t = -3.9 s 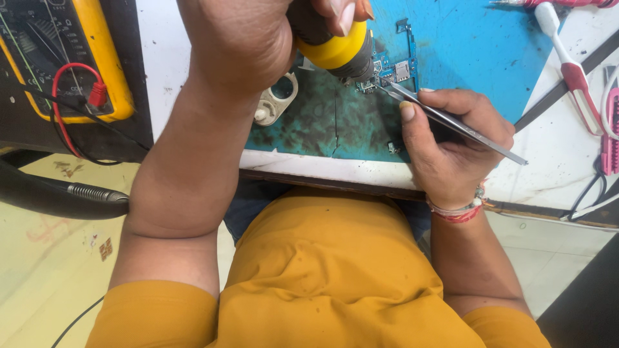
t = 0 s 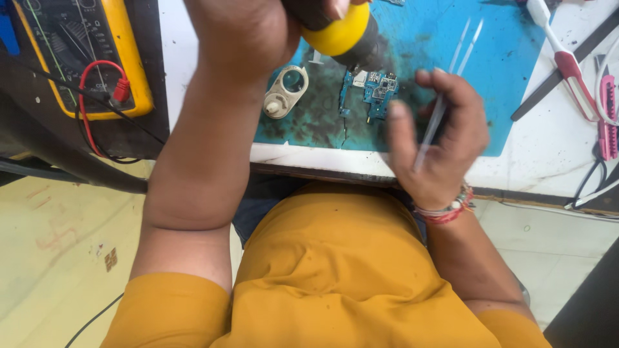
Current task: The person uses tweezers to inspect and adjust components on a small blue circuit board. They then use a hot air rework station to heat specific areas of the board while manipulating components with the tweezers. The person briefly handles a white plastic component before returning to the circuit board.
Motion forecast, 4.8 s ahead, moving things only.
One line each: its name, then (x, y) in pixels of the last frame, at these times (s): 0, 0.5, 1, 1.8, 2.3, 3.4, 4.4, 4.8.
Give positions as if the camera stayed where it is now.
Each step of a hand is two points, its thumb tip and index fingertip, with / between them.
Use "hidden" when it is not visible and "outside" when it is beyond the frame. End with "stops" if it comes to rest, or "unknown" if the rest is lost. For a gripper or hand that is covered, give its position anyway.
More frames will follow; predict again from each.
metal tweezers: (445, 95) (460, 118) (450, 123) (445, 122) hidden (446, 123) stops
right hand: (401, 103)/(434, 81) (440, 101)/(445, 87) (425, 104)/(435, 104) (421, 104)/(431, 104) unknown

